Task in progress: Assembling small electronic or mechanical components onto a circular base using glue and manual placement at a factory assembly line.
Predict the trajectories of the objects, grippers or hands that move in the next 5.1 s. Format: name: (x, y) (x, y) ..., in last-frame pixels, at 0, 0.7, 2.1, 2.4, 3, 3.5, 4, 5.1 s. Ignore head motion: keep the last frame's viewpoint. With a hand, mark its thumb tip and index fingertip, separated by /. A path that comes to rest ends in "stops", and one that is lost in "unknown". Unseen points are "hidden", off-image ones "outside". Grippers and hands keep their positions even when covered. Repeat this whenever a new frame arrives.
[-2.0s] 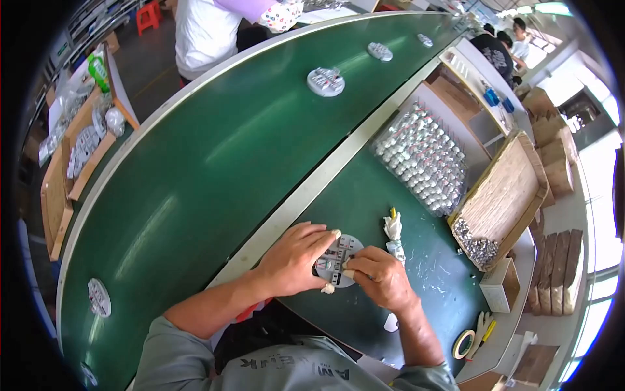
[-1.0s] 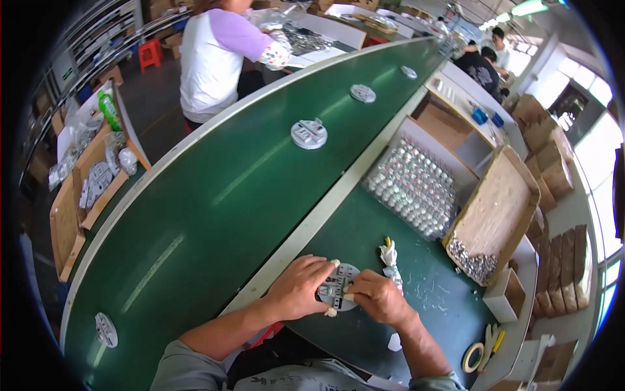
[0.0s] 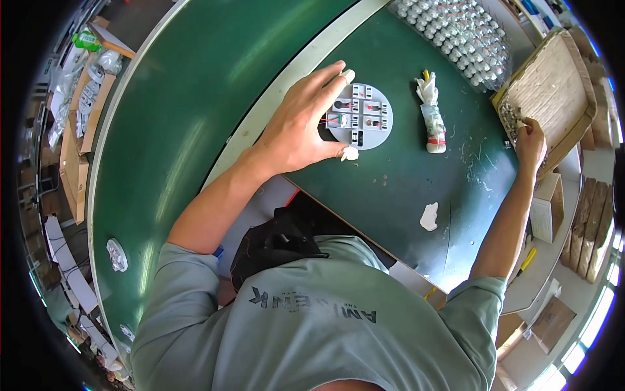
round gray plastic base: (359, 116) (367, 116) (432, 60) (412, 55) (353, 105) (348, 105) (353, 104) (276, 5)
round gray plastic base: outside outside outside outside outside outside outside (233, 52)
small metal clip: (518, 124) (482, 142) hidden hidden hidden hidden hidden hidden
left hand: (348, 153)/(350, 72) (353, 157)/(363, 93) (409, 48)/(388, 32) (399, 45)/(389, 27) (345, 93)/(355, 70) (350, 95)/(357, 79) (353, 100)/(362, 83) (224, 35)/(227, 31)
right hand: (522, 127)/(526, 123) (484, 133)/(487, 123) (476, 125)/(475, 117) (479, 126)/(479, 118) (488, 130)/(491, 122) (489, 131)/(492, 123) (489, 133)/(492, 125) (476, 130)/(477, 123)

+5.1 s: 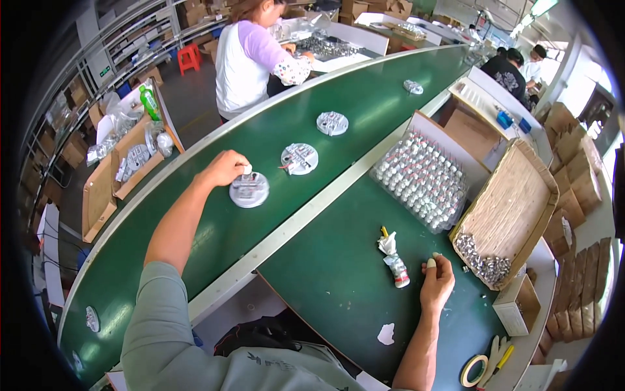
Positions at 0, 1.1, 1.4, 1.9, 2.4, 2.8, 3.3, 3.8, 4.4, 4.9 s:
round gray plastic base: (249, 190) (326, 259) (325, 257) (331, 255) (336, 259) (334, 256) (328, 262) (324, 264) (330, 263) (332, 258)
wrapped glue tube with yellow tip: (393, 258) (393, 258) (393, 258) (393, 258) (393, 258) (393, 258) (393, 258) (393, 258) (400, 252) (342, 269)
small white component with red wires: hidden hidden hidden hidden (458, 181) (432, 257) (380, 276) (323, 267) (330, 268) (332, 265)
small metal clip: hidden (354, 268) (337, 273) (337, 274) hidden hidden hidden hidden hidden hidden
left hand: (244, 171)/(247, 168) (328, 288)/(334, 239) (327, 290)/(334, 243) (323, 293)/(332, 245) (323, 296)/(333, 249) (326, 291)/(335, 242) (324, 283)/(333, 233) (323, 284)/(334, 228) (327, 286)/(336, 232) (328, 282)/(334, 233)
right hand: (431, 261)/(433, 255) (358, 274)/(359, 266) (345, 276)/(344, 268) (345, 277)/(344, 269) (457, 175)/(468, 165) (427, 263)/(434, 245) (380, 286)/(385, 266) (331, 277)/(326, 259) (406, 274)/(414, 255) (326, 276)/(332, 252)

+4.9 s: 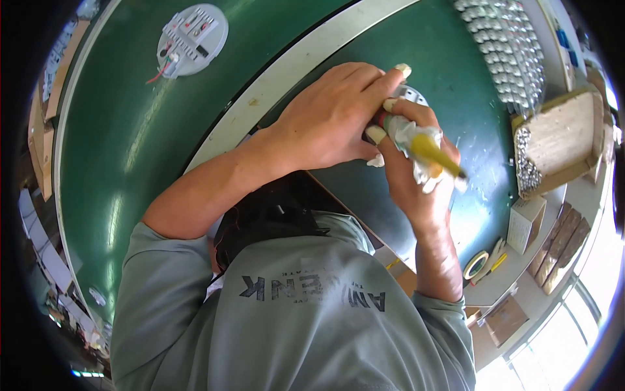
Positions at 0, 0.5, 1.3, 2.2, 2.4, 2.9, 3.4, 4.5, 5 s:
round gray plastic base: (398, 119) (404, 121) (431, 108) (434, 104) (436, 108) (435, 106) (428, 104) (438, 100) (425, 99)
wrapped glue tube with yellow tip: (412, 142) (491, 166) (494, 145) (486, 120) stops
small white component with red wires: (387, 124) (388, 120) (416, 93) hidden hidden hidden hidden (424, 87) hidden
small metal clip: hidden hidden hidden hidden hidden hidden hidden (523, 148) (482, 132)
left hand: (373, 146)/(403, 76) (376, 136)/(406, 76) (388, 131)/(416, 70) (414, 129)/(436, 87) (411, 131)/(435, 89) (404, 128)/(435, 88) (398, 127)/(430, 86) (420, 124)/(432, 76) (442, 58)/(384, 83)
right hand: (378, 142)/(395, 106) (450, 154)/(470, 141) (461, 142)/(474, 138) (442, 114)/(445, 114) (449, 119)/(451, 115) (445, 123)/(445, 116) (429, 118)/(433, 113) (529, 144)/(531, 142) (493, 129)/(495, 123)

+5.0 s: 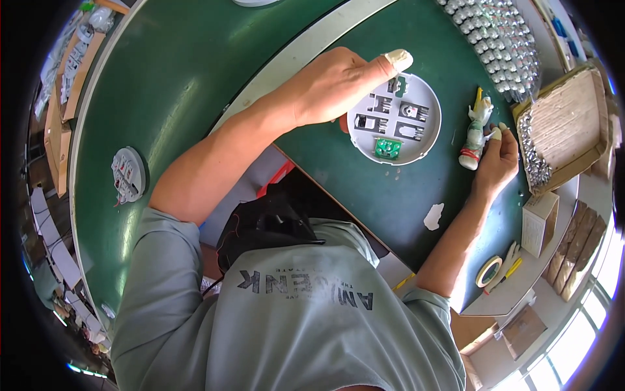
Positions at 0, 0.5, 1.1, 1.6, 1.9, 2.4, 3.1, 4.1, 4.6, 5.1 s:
round gray plastic base: (394, 118) (396, 110) (401, 111) (404, 104) outside outside stops
round gray plastic base: (256, 1) (256, 1) (256, 1) (256, 1) (256, 1) (233, 29) (403, 93) (408, 93) (421, 86) (408, 93)
small white component with red wires: hidden hidden hidden hidden hidden hidden hidden (523, 56) (475, 90) (392, 99)
left hand: (407, 62)/(351, 108) (411, 57)/(361, 111) (408, 62)/(352, 110) (410, 61)/(355, 103) outside (228, 4)/(232, 2) (381, 113)/(389, 57) (379, 133)/(398, 69) (388, 124)/(409, 55) (385, 123)/(410, 55)
right hand: (498, 130)/(499, 122) (505, 136)/(507, 128) (500, 136)/(502, 129) (500, 132)/(501, 123) (497, 138)/(496, 129) (493, 130)/(494, 125) (437, 114)/(443, 106) (528, 54)/(538, 52) (473, 96)/(484, 72) (405, 115)/(395, 91)

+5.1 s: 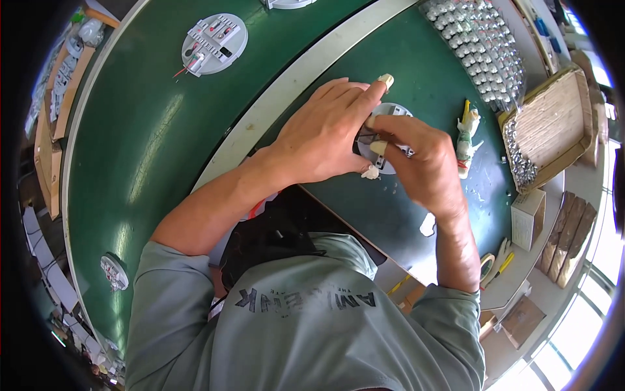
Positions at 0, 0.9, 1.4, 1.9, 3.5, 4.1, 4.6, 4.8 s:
round gray plastic base: (387, 138) (390, 121) (399, 122) (402, 122) (418, 115) (403, 115) (395, 117) (401, 109)
wrapped glue tube with yellow tip: (466, 141) (459, 144) (479, 151) (466, 137) stops
small white component with red wires: (369, 137) (378, 133) (386, 128) hidden hidden hidden hidden hidden
left hand: (364, 158)/(385, 82) (371, 151)/(390, 80) (376, 146)/(395, 82) (381, 149)/(396, 84) (388, 118)/(419, 75) (375, 154)/(399, 102) (376, 150)/(401, 102) (381, 145)/(403, 97)
right hand: (385, 152)/(372, 129) (432, 145)/(451, 119) (447, 155)/(467, 137) (415, 144)/(416, 136) (410, 135)/(407, 127) (403, 139)/(404, 132) (401, 139)/(403, 129) (415, 130)/(417, 119)

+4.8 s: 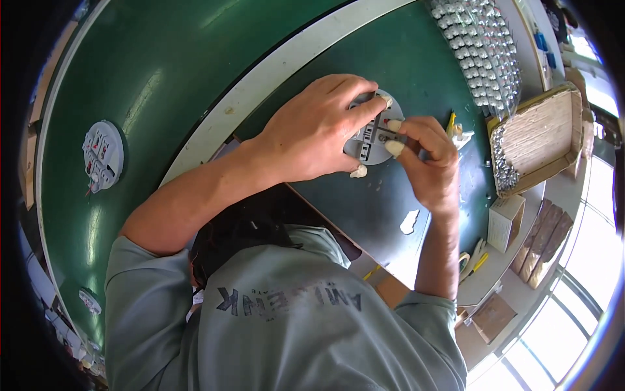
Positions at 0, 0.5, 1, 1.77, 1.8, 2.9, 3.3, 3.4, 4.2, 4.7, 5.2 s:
round gray plastic base: (373, 126) (385, 127) (386, 95) (393, 80) (393, 80) outside stops
round gray plastic base: outside outside outside outside outside outside (371, 39) (395, 95) (397, 105) (394, 106) (376, 109)
left hand: (350, 158)/(379, 105) (357, 158)/(374, 97) (348, 31)/(367, 82) (351, 28)/(367, 91) (350, 28)/(367, 92) outside outside (342, 55)/(351, 33) (344, 152)/(368, 85) (345, 153)/(370, 89) (353, 145)/(378, 85)
right hand: (390, 142)/(394, 131) (416, 152)/(423, 141) (502, 140)/(508, 136) (473, 142)/(476, 138) (473, 142)/(476, 138) (462, 136)/(466, 132) (461, 135)/(466, 132) (467, 136)/(473, 132) (378, 139)/(379, 127) (373, 143)/(377, 136) (387, 138)/(386, 128)

